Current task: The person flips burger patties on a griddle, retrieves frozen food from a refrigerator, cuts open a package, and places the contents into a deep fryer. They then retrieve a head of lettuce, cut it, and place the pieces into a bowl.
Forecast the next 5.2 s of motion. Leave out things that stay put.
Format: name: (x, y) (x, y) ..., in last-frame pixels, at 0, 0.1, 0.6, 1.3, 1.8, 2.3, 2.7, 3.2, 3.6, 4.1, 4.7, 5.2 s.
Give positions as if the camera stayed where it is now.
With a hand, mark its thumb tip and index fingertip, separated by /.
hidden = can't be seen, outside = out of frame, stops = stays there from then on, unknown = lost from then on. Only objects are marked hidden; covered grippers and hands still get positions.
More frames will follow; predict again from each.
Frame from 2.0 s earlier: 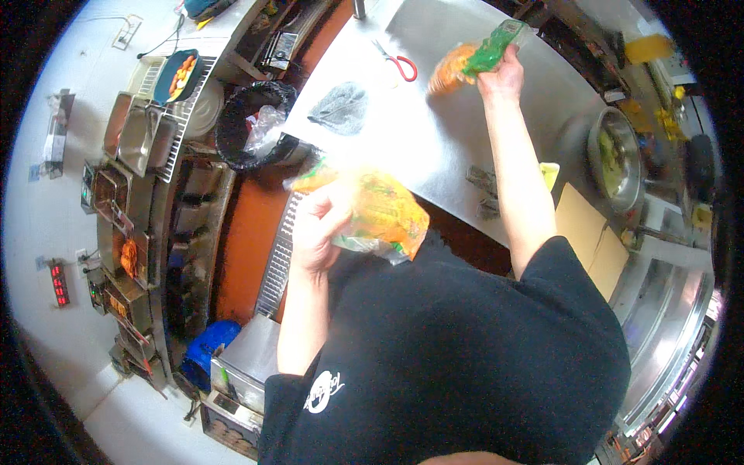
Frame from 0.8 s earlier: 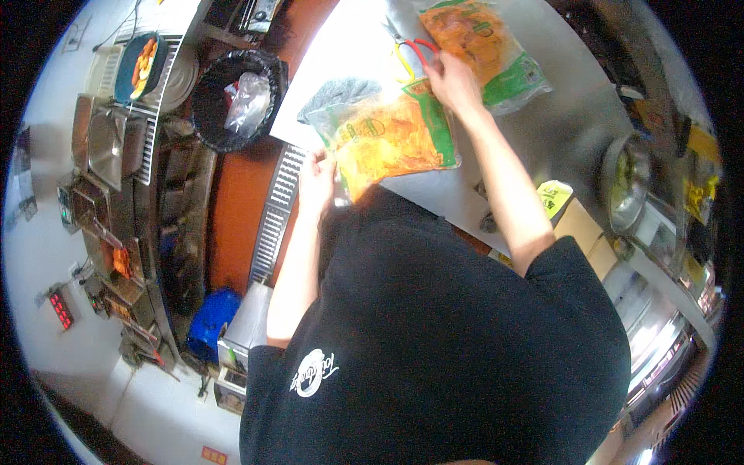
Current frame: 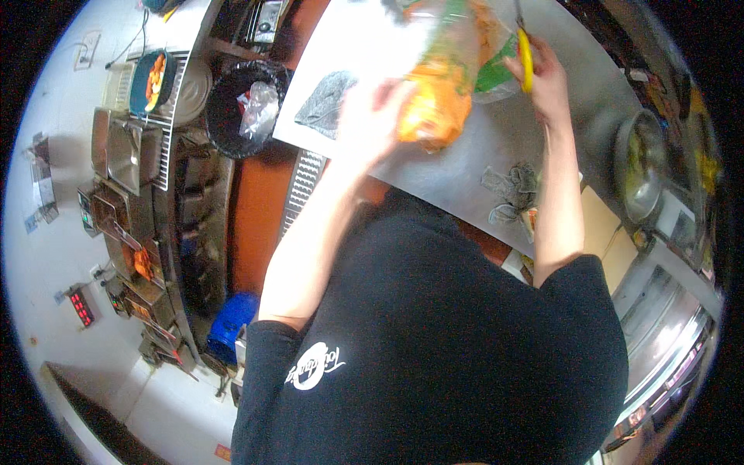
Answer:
plastic bag of orange marinated chicken: (439, 81) (414, 83) (407, 100) (407, 114) (403, 110) (402, 111) (409, 105) (375, 119) (375, 119) (375, 119) (386, 127) (397, 153)
red and yellow scissors: (524, 52) (542, 88) (512, 160) (414, 198) (402, 190) (393, 171) (377, 140) (251, 76) (400, 70) (511, 159) (473, 166) (354, 266)
cut strip of plastic packaging: hidden hidden hidden hidden hidden hidden (349, 135) (327, 144) (243, 117) hidden hidden (246, 113)
left hand: (407, 90)/(400, 99) (377, 83)/(370, 94) (383, 120)/(389, 97) (370, 162)/(361, 161) (362, 156)/(360, 159) (364, 169)/(362, 168) (361, 174)/(359, 174) (335, 188)/(335, 188) (246, 131)/(245, 128) (262, 132)/(261, 136) (380, 154)/(379, 153) (464, 175)/(450, 162)
right hand: (502, 60)/(511, 32) (517, 92)/(528, 64) (483, 169)/(484, 137) (401, 187)/(385, 197) (384, 175)/(371, 186) (380, 143)/(375, 178) (362, 116)/(362, 156) (321, 48)/(320, 78) (421, 38)/(420, 54) (504, 147)/(517, 141) (471, 102)/(467, 104) (451, 113)/(441, 108)

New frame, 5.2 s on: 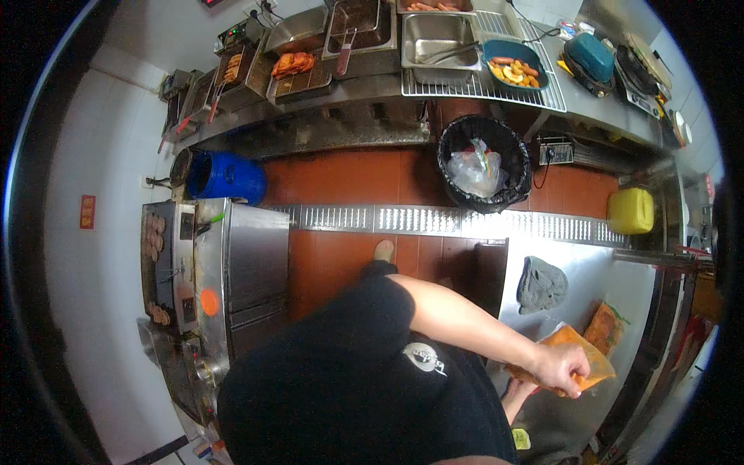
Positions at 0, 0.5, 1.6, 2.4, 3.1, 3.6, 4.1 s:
plastic bag of orange marinated chicken: (570, 358) (393, 168) (204, 114) (178, 119) (170, 124) (173, 119) (178, 120)
red and yellow scissors: (493, 368) (366, 318) hidden hidden hidden hidden hidden
metal tongs: (448, 53) (448, 53) (503, 58) (241, 51) (227, 51) (232, 49) (246, 39)
left hand: (569, 394)/(569, 383) (392, 187)/(396, 184) (185, 136)/(187, 139) (174, 142)/(177, 143) stops
right hand: (553, 346)/(549, 335) (473, 216)/(459, 195) (502, 81)/(496, 68) (258, 50)/(254, 40) (238, 50)/(235, 44) (241, 48)/(244, 44) (254, 38)/(262, 35)

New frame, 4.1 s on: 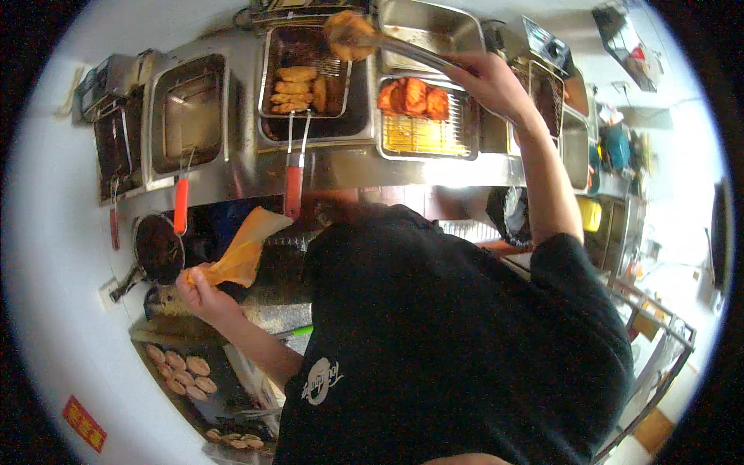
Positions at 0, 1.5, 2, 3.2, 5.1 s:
metal tongs: (418, 55) (461, 94) (329, 70) (492, 158) (450, 80)
fried chicken pieces: (349, 35) hidden hidden (467, 107) (467, 107)
fried chicken pieces: (295, 79) (295, 79) (297, 72) (463, 128) (468, 135)
fried chicken pieces: (291, 102) (291, 102) (291, 102) (291, 102) (380, 56)
left hand: (194, 269)/(198, 268) (188, 255)/(194, 253) (204, 265)/(209, 264) (182, 250)/(186, 251) (192, 256)/(198, 256)
right hand: (448, 71)/(445, 61) (481, 127)/(485, 111) (367, 74)/(355, 54) (506, 177)/(503, 178) (488, 99)/(481, 106)

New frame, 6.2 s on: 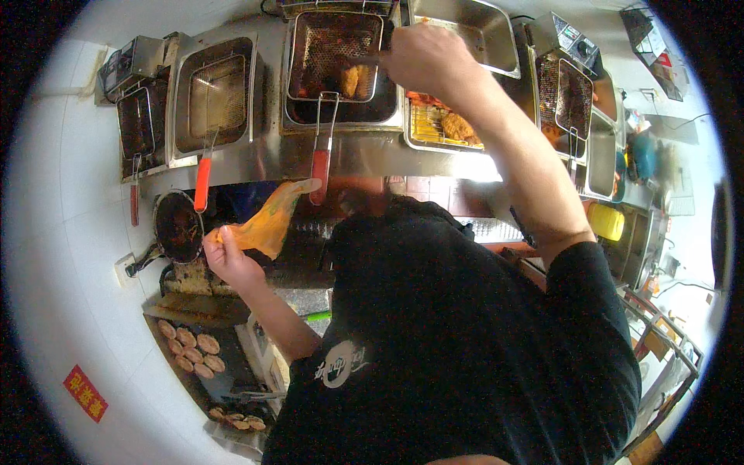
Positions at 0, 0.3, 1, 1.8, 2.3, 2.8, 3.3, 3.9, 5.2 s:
plastic bag of orange marinated chicken: (267, 223) (259, 223) (257, 222) (230, 219) (307, 94) (430, 48) (483, 36) (408, 27) (348, 24)
metal tongs: (372, 59) (356, 76) (531, 126) (589, 127) (581, 117) stops
fried chicken pieces: (355, 80) (356, 87) (488, 97) (494, 107) stops
left hand: (222, 228)/(227, 229) (220, 227)/(224, 229) (203, 228)/(210, 230) (149, 235)/(149, 233) (167, 90)/(172, 89) (338, 5)/outside (358, 118)/(318, 96) (371, 169)/(370, 174) (372, 167)/(373, 175)
right hand: (392, 58)/(408, 58) (376, 72)/(384, 71) (553, 154)/(551, 151) (584, 153)/(589, 150) (522, 118)/(515, 101) (480, 77)/(442, 58) (510, 48)/(491, 32) outside/(466, 3) outside

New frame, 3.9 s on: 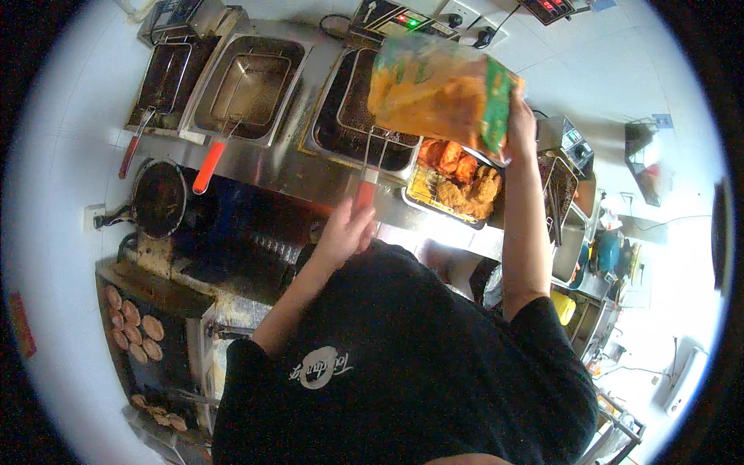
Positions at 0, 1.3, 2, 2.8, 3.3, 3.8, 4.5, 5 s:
plastic bag of orange marinated chicken: (444, 95) (408, 79) (422, 67) (418, 58) (424, 92) (480, 79) (504, 164) (520, 178)
raw orange marinated chicken: hidden (365, 107) (372, 106) (373, 107) (369, 109) (379, 100) (374, 104) (369, 113)
left hand: (373, 210)/(370, 214) (376, 208)/(373, 215) (369, 209)/(369, 218) (368, 211)/(367, 216) (368, 212)/(364, 212) (361, 191)/(364, 202) (346, 210)/(341, 215) (342, 198)/(338, 209)
right hand: (515, 89)/(499, 91) (439, 19)/(441, 13) (450, 4)/(456, 12) (442, 6)/(449, 10) (455, 103)/(460, 72) (533, 110)/(528, 97) (527, 205)/(521, 186) (541, 224)/(537, 199)

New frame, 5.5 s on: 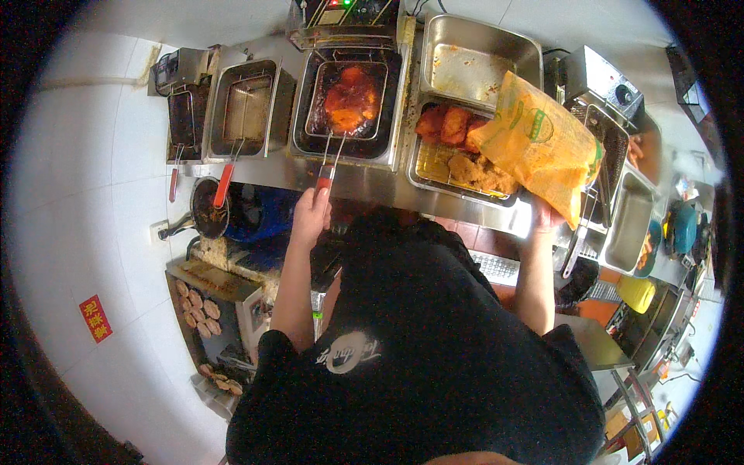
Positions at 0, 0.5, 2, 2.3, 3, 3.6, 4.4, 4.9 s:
plastic bag of orange marinated chicken: (537, 145) (552, 169) (598, 352) (584, 353) (611, 310) stops
gray cloth: hidden hidden hidden (585, 386) (590, 388) (622, 360) (626, 369) (619, 375)
left hand: (327, 190)/(327, 200) (323, 188)/(313, 190) (425, 10)/outside (507, 225)/(514, 218) (576, 324)/(598, 321) (591, 339)/(604, 339) (623, 340)/(621, 347) (600, 387)/(597, 371)
right hand: (574, 193)/(563, 164) (578, 225)/(574, 199) (570, 374)/(583, 365) (562, 353)/(572, 352) (584, 364)/(589, 369) (603, 350)/(607, 349) (606, 354)/(611, 352) (605, 361)/(604, 348)

